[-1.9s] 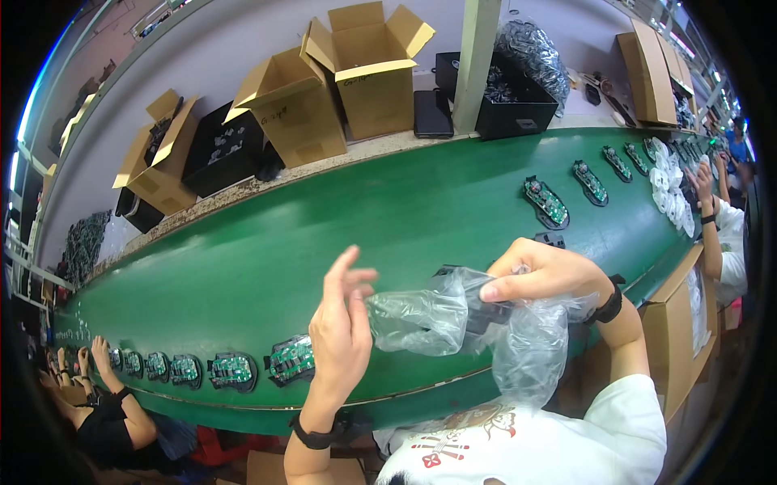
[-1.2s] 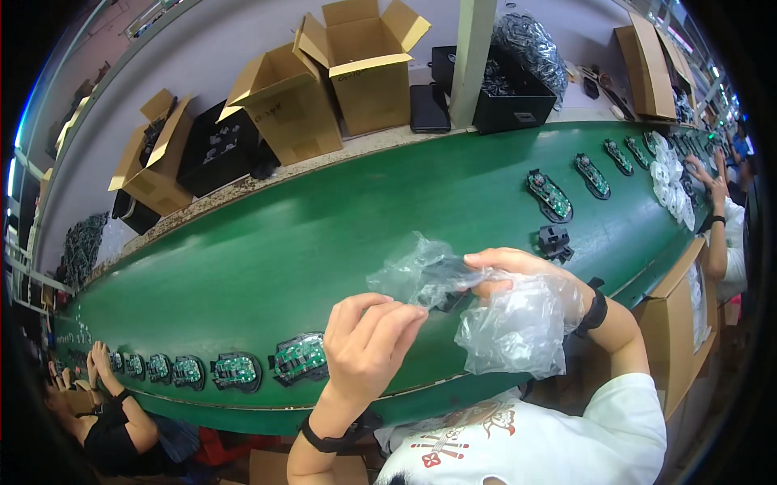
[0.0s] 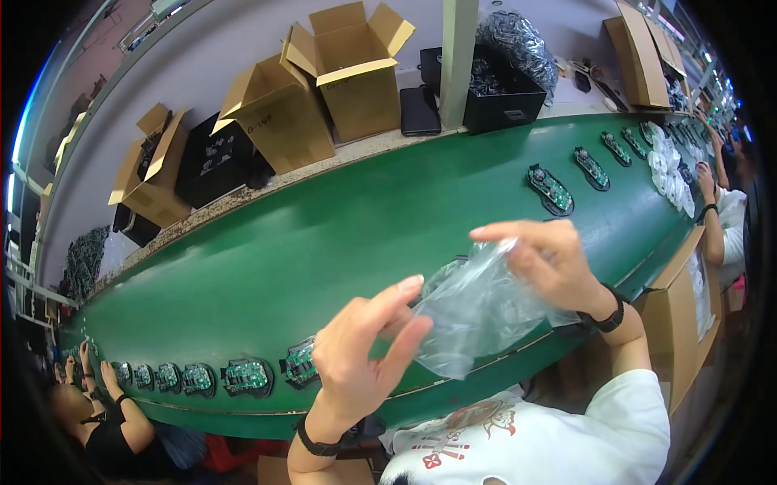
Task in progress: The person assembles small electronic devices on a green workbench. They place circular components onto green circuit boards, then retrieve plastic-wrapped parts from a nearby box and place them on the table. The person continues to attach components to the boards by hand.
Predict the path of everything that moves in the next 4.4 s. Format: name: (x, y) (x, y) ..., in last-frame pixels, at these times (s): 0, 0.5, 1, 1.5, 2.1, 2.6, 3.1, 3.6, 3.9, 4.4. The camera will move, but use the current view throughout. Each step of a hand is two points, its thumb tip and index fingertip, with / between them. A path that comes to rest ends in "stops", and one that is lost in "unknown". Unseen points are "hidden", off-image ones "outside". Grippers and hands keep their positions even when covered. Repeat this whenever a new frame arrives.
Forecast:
clear plastic bag: (467, 309) (497, 279) (409, 297) (393, 262) (403, 290) (377, 281) (419, 296) (410, 299) (402, 304) (387, 303)
crumpled clear plastic bag: (534, 309) (547, 308) (526, 388) (480, 371) (465, 349) (464, 341) (485, 323) (448, 322) (448, 375) (431, 349)
left hand: (422, 320)/(406, 276) (418, 331)/(424, 305) (369, 288)/(358, 290) (403, 315)/(399, 312) (437, 344)/(426, 331) (395, 330)/(375, 320) (445, 355)/(446, 352) (440, 354)/(440, 346) (407, 329)/(394, 313) (426, 339)/(430, 340)
right hand: (504, 245)/(479, 230) (484, 214)/(454, 229) (535, 353)/(513, 337) (427, 324)/(396, 302) (411, 271)/(385, 260) (421, 315)/(386, 289) (421, 293)/(382, 273) (396, 315)/(372, 281) (412, 338)/(377, 286) (400, 311)/(372, 286)

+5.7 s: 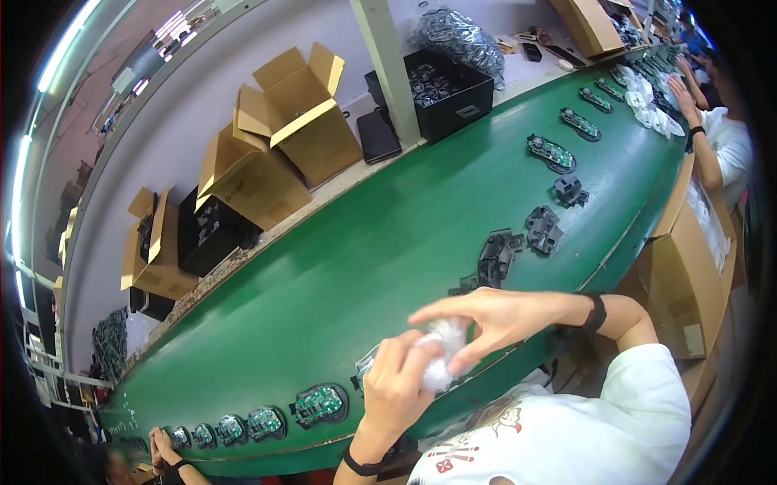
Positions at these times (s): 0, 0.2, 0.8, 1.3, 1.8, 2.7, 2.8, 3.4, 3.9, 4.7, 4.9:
clear plastic bag: (442, 352) (409, 367) (571, 379) (600, 397) hidden hidden hidden hidden hidden hidden hidden
crumpled clear plastic bag: (442, 358) (409, 369) (571, 379) (600, 397) hidden hidden hidden hidden hidden hidden hidden
bunch of black plastic parts: (490, 263) (490, 263) (490, 263) (490, 263) (490, 263) (490, 263) (490, 263) (490, 263) (490, 263) (524, 172) (590, 164)
left hand: (421, 364)/(431, 344) (408, 358)/(395, 334) (259, 358)/(252, 341) (262, 359)/(252, 339) (279, 358)/(262, 336) (249, 376)/(232, 360) (256, 375)/(239, 359) (268, 394)/(256, 378) (281, 393)/(268, 377) (289, 392)/(280, 378) (286, 389)/(278, 375)
right hand: (452, 345)/(421, 308) (446, 364)/(420, 351) (584, 389)/(580, 372) (604, 394)/(605, 395) (604, 403)/(608, 401) (602, 392)/(602, 395) (605, 395)/(606, 397) (606, 388)/(606, 394) (573, 358)/(572, 366) (512, 220)/(500, 197) (524, 193)/(526, 170)

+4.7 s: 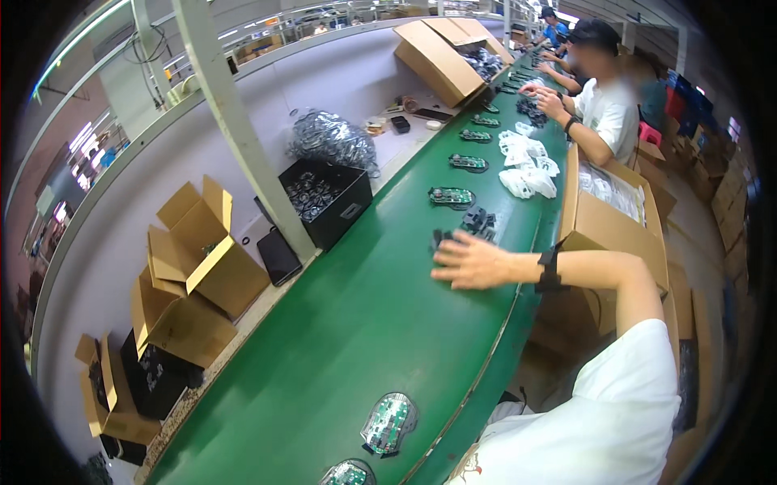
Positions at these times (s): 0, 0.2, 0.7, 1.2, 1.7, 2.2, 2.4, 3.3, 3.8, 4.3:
bunch of black plastic parts: (447, 242) (498, 207) stops
green circuit board on black mouse base: (388, 423) (388, 423) (388, 423) (388, 423) (388, 423) (408, 391) (416, 388) (396, 410) (400, 409) (393, 412)
handful of scroll wheels: hidden hidden hidden hidden (317, 189) (332, 311) (338, 366) (329, 377) stops
black and silver scroll wheel: hidden hidden hidden hidden hidden hidden hidden (338, 373) (371, 406) (372, 405)
left hand: outside outside outside outside outside (422, 415)/(394, 384) (420, 403)/(406, 373) (413, 441)/(396, 410) (414, 439)/(397, 409) (409, 435)/(395, 407)
right hand: (453, 285)/(435, 271) (454, 259)/(448, 239) (309, 185)/(321, 176) (317, 232)/(306, 219) (308, 200)/(304, 197) (334, 323)/(323, 316) (340, 381)/(329, 379) (356, 378)/(337, 371) (392, 396)/(365, 399) (392, 399)/(364, 401)

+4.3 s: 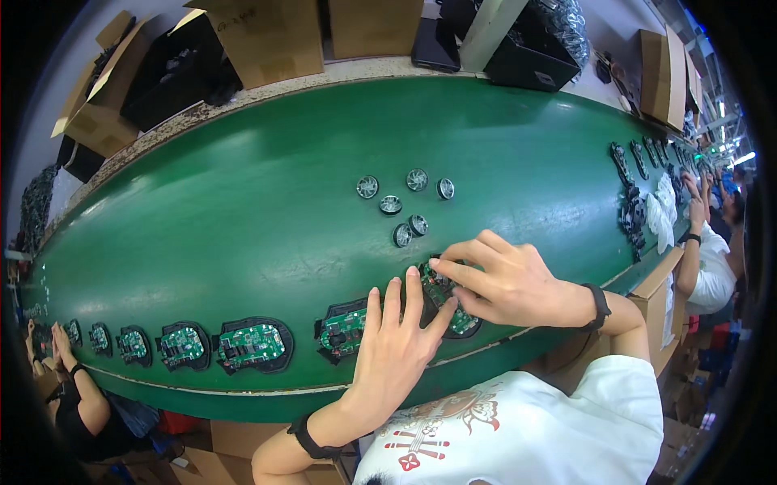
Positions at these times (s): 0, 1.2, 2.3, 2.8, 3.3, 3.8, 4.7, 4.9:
green circuit board on black mouse base: (448, 301) (447, 287) (457, 290) (453, 286) (457, 282) (465, 281) (550, 201) (560, 144)
green circuit board on black mouse base: (342, 332) (342, 332) (342, 332) (342, 332) (342, 332) (342, 332) (386, 316) (388, 317)
black and silver scroll wheel: (437, 276) (437, 266) (450, 264) (446, 271) (449, 268) (456, 267) (544, 182) (555, 127)
left hand: (428, 334)/(449, 296) (427, 331)/(446, 295) (423, 334)/(451, 297) (405, 329)/(447, 304) (406, 325)/(450, 305) (413, 323)/(454, 304) (364, 357)/(375, 298) (360, 355)/(377, 301)
right hand: (461, 287)/(437, 267) (457, 299)/(433, 265) (474, 291)/(451, 260) (470, 324)/(474, 308) (470, 318)/(472, 307) (483, 320)/(485, 305) (539, 240)/(554, 226) (560, 171)/(568, 160)

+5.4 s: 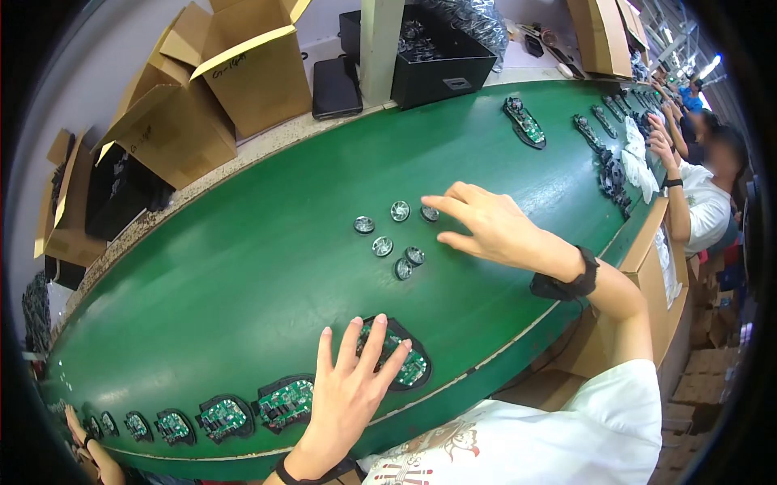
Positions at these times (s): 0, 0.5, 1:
black and silver scroll wheel: (430, 212) (398, 323) (379, 339)
left hand: (367, 370)/(402, 343) (371, 384)/(393, 349) (383, 379)/(400, 345)
right hand: (446, 237)/(434, 207) (414, 335)/(395, 304) (402, 345)/(375, 326)

